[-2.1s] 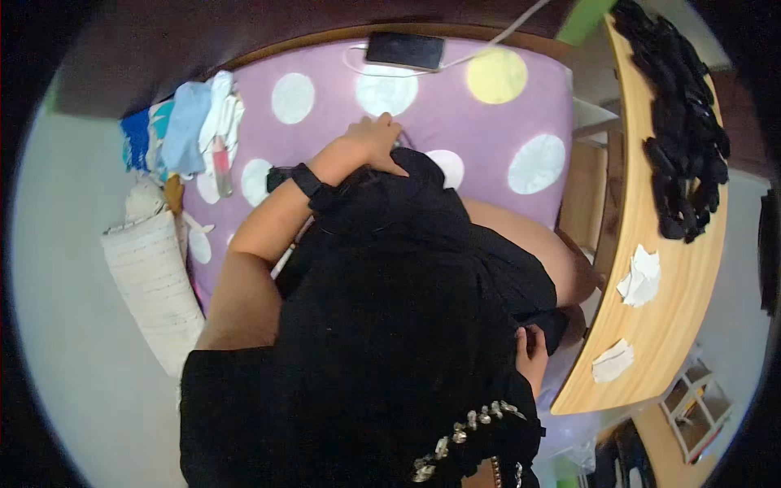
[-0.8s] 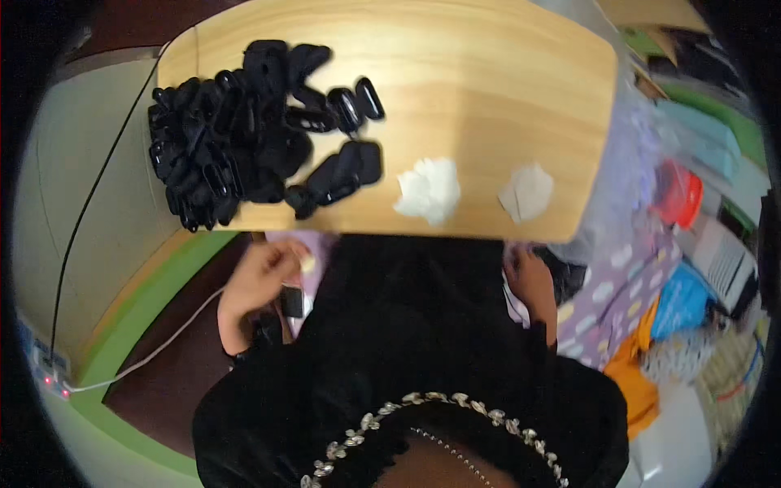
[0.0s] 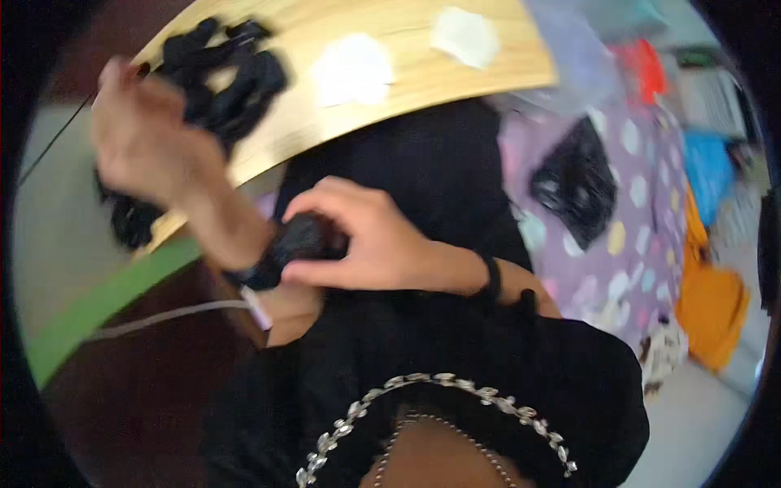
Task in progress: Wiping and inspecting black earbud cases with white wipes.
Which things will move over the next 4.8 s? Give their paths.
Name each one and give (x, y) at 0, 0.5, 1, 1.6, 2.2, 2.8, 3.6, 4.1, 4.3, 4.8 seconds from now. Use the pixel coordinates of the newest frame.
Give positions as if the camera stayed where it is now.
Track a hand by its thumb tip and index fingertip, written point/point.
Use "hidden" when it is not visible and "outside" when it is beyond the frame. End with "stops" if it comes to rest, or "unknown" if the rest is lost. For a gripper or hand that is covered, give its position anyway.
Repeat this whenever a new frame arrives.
black plastic bag: (576, 183) (564, 172) (413, 110) (338, 184) (393, 196) (368, 167) (417, 186) (399, 192) (396, 193) (403, 189)
left hand: (100, 85)/(139, 74) (444, 139)/(436, 128) (288, 167)/(272, 124) (347, 256)/(351, 213) (376, 249)/(384, 215) (403, 198)/(406, 148) (309, 230)/(314, 205) (353, 237)/(363, 184) (295, 229)/(307, 196) (315, 216)/(303, 171)
right hand: (289, 269)/(285, 217) (564, 183)/(578, 184) (393, 189)/(380, 134) (414, 259)/(357, 246) (397, 214)/(365, 215) (454, 238)/(443, 244) (541, 138)/(528, 116) (460, 171)/(423, 146) (493, 201)/(454, 135) (490, 195)/(451, 136)

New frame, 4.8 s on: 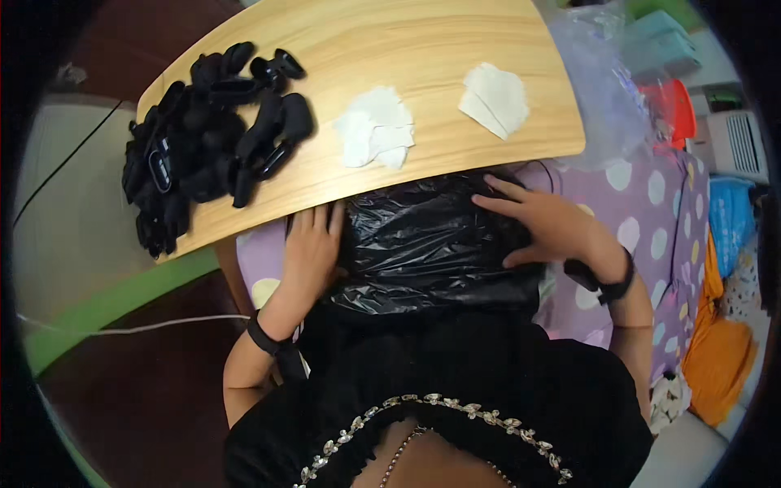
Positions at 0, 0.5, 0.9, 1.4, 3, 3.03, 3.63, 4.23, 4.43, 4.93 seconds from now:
black earbud case: (294, 117) (295, 119) (275, 99) (349, 185) (329, 187) (329, 190) (307, 219) (308, 206) (314, 205) (319, 209)
white wipe: hidden hidden (499, 99) (529, 80) (347, 187) (345, 193) (315, 228) (318, 215) (326, 218) hidden
left hand: (343, 247)/(337, 203) (271, 120)/(245, 114) (267, 117)/(246, 97) (287, 184)/(369, 108) (272, 173)/(341, 143) (272, 174)/(340, 142) (232, 216)/(317, 177) (247, 218)/(315, 189) (247, 216)/(323, 189) (259, 199)/(329, 195)
right hand: (512, 257)/(483, 195) (502, 101)/(508, 93) (511, 101)/(513, 99) (544, 83)/(548, 72) (389, 242)/(352, 220) (386, 248)/(349, 224) (387, 158)/(376, 134) (370, 172)/(369, 150) (377, 167)/(376, 146) (369, 157)/(375, 144)

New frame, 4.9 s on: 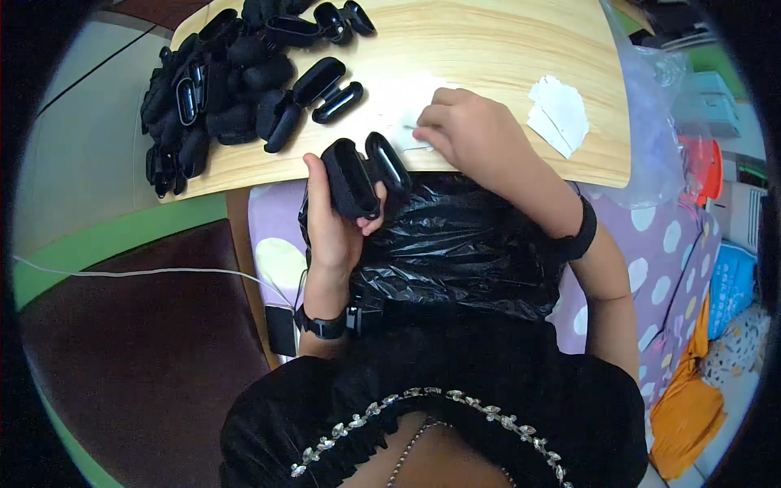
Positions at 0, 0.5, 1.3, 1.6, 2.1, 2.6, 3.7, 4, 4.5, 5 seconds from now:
black earbud case: (356, 178) (388, 196) (406, 196) (407, 203) (469, 225) stops
black earbud case: (327, 89) (327, 89) (327, 89) (327, 89) (336, 89) (342, 88) (437, 159) (390, 197) (336, 201) (384, 186)
white wipe: (412, 129) (401, 203) (416, 194) (414, 202) (468, 221) stops
white wipe: hidden hidden hidden hidden hidden (578, 110) (434, 193) (397, 216) hidden hidden
left hand: (293, 154)/(372, 166) (371, 144)/(411, 171) (397, 142)/(432, 167) (401, 156)/(433, 187) (320, 83)/(312, 68) (349, 114)/(332, 79) (442, 201)/(421, 151) (402, 218)/(382, 173) (300, 213)/(339, 176) (346, 154)/(398, 150)
right hand: (420, 135)/(428, 123) (440, 227)/(411, 206) (434, 230)/(411, 219) (442, 238)/(422, 224) (565, 125)/(572, 113) (592, 119)/(594, 113) (472, 223)/(449, 188) (453, 220)/(433, 196) (426, 149)/(423, 135) (448, 113)/(450, 112)

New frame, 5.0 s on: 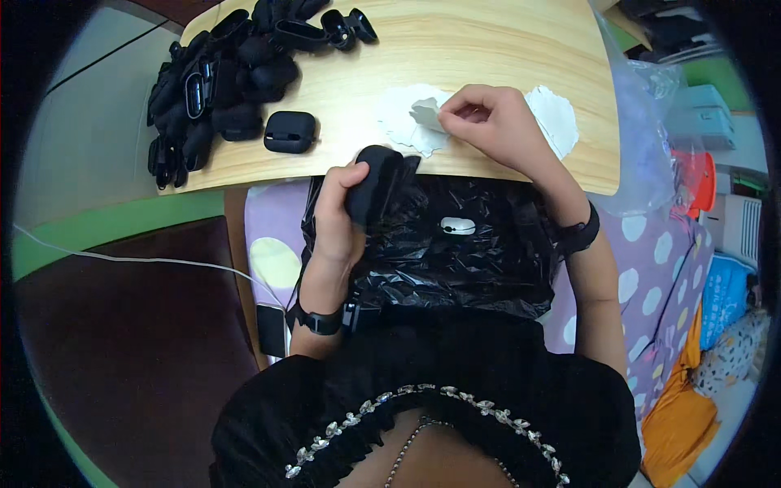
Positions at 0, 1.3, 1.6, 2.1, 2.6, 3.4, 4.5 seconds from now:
black earbud case: (378, 185) (420, 194) (425, 201) (421, 196) (417, 196) (434, 251) (434, 251)
black earbud case: (290, 132) (290, 132) (290, 132) (290, 132) (290, 132) (290, 132) (402, 188)
white wipe: (427, 115) (425, 201) (426, 218) (425, 207) (426, 195) (438, 251) (438, 251)
white wipe: hidden hidden hidden hidden hidden (449, 192) (425, 202)
left hand: (344, 153)/(393, 152) (403, 151)/(443, 156) (415, 160)/(441, 167) (409, 157)/(441, 164) (399, 160)/(441, 170) (333, 162)/(335, 133) (439, 215)/(399, 163)
right hand: (442, 119)/(444, 119) (471, 237)/(451, 201) (470, 234)/(441, 206) (452, 230)/(428, 210) (455, 233)/(421, 217) (460, 185)/(452, 176) (467, 223)/(450, 208)

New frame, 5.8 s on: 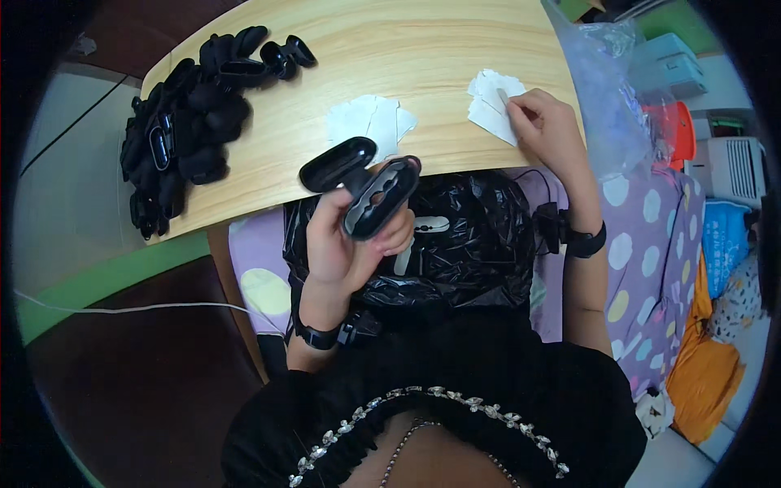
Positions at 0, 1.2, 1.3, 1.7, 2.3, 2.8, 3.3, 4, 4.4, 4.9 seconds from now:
black earbud case: (376, 195) (400, 193) (416, 198) (440, 266) stops
black earbud case: (243, 72) (243, 72) (243, 72) (253, 71) (300, 90) (364, 168) (386, 187) (381, 196) (381, 235) (342, 238)
white wipe: (504, 100) (405, 203) (427, 207) (444, 267) stops
white wipe: hidden hidden hidden hidden (500, 103) (531, 75) (396, 217) (406, 209) (391, 241) (344, 227)
left hand: (343, 182)/(413, 161) (371, 170)/(415, 171) (372, 183)/(390, 191) (250, 84)/(241, 59) (309, 115)/(287, 78) (338, 158)/(390, 124) (350, 174)/(388, 145) (369, 177)/(396, 164) (379, 229)/(390, 198) (363, 258)/(357, 206)
right hand: (507, 111)/(513, 102) (422, 238)/(405, 215) (435, 247)/(419, 230) (506, 124)/(510, 111) (514, 114)/(514, 106) (551, 85)/(549, 77) (444, 229)/(408, 209) (420, 223)/(399, 214) (497, 112)/(498, 101) (374, 130)/(361, 124)

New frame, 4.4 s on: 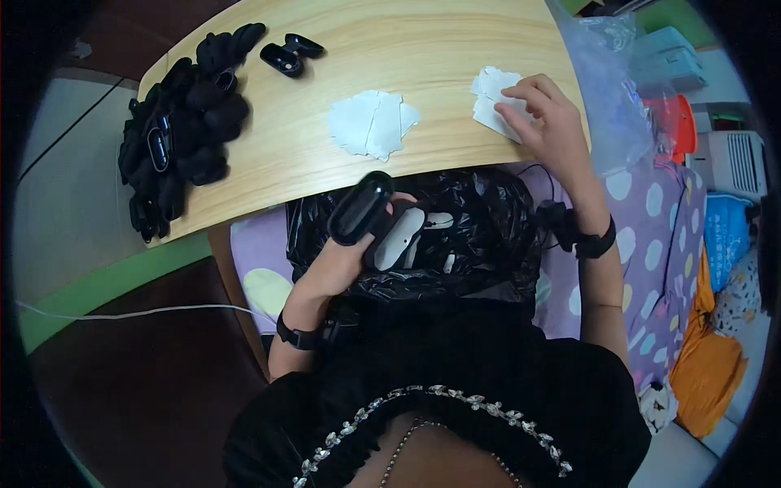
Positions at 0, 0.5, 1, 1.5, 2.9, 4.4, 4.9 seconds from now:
black earbud case: (388, 232) (348, 237) (358, 210) (367, 202) (364, 184) (428, 257) (428, 257)
black earbud case: (289, 55) (289, 55) (289, 55) (289, 55) (289, 55) (315, 55) (398, 116)
white wipe: (399, 238) (351, 225) (361, 197) hidden hidden hidden hidden
white wipe: hidden hidden (356, 121) (376, 215) (372, 189) (436, 250) (436, 250)
white wipe: hidden hidden hidden hidden hidden (503, 99) (441, 131)
left hand: (387, 226)/(397, 195) (371, 256)/(365, 203) (379, 213)/(363, 176) (394, 215)/(375, 169) (375, 194)/(357, 165) (306, 89)/(283, 55) (422, 163)/(390, 99)
right hand: (503, 108)/(504, 96) (379, 126)/(366, 120) (378, 120)/(372, 110) (405, 233)/(388, 211) (392, 234)/(369, 209) (511, 108)/(514, 98) (477, 169)/(456, 142)

